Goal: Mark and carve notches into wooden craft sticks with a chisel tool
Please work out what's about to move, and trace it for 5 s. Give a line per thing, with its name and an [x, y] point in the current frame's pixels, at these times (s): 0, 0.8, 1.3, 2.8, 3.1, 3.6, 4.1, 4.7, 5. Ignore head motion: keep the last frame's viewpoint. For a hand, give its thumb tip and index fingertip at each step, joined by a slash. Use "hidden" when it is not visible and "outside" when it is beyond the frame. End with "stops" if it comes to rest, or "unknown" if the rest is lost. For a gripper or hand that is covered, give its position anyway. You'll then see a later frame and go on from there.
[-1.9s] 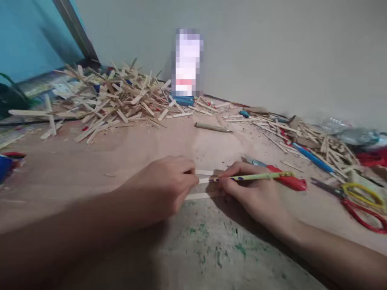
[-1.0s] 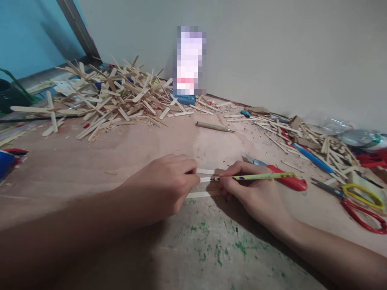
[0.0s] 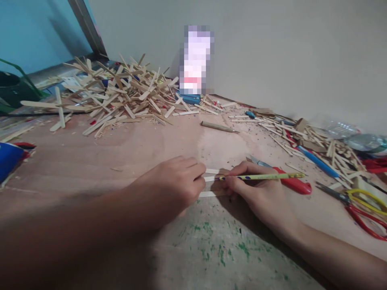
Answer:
left hand: [190, 182]/[192, 194] [190, 182]/[198, 192] [184, 181]/[198, 190] [186, 182]/[195, 193] [187, 181]/[196, 193] [189, 181]/[196, 193] [187, 181]/[196, 193] [184, 185]/[201, 195] [186, 181]/[201, 192]

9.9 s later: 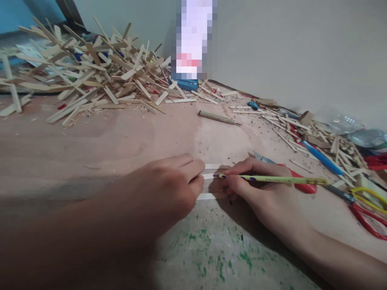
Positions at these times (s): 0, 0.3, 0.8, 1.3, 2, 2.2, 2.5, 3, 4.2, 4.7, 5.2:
yellow-green pencil: [270, 179] [271, 179] [271, 178] [267, 178] [265, 178] [266, 179] [266, 180] [267, 180] [270, 176] [265, 171] [259, 170]
left hand: [183, 183]/[193, 198] [185, 184]/[193, 198] [183, 183]/[194, 197] [184, 183]/[195, 198] [183, 184]/[194, 197] [185, 183]/[195, 196] [186, 183]/[195, 196] [188, 182]/[195, 194] [184, 170]/[195, 181] [178, 165]/[190, 175] [178, 170]/[190, 178]
right hand: [225, 175]/[225, 182] [224, 176]/[226, 183] [224, 176]/[225, 183] [224, 173]/[221, 179] [222, 173]/[218, 179] [221, 173]/[218, 180] [221, 173]/[218, 180] [222, 173]/[219, 178] [232, 168]/[233, 172] [232, 168]/[230, 175] [225, 166]/[231, 176]

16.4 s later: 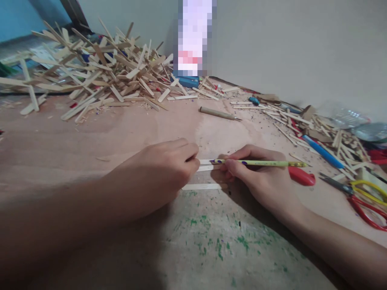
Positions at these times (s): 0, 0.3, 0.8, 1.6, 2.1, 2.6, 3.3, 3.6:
right hand: [222, 157]/[230, 169] [222, 160]/[230, 168] [222, 160]/[230, 168] [223, 162]/[231, 168] [221, 161]/[231, 168] [225, 158]/[224, 157] [223, 162]/[227, 165] [224, 162]/[226, 165]

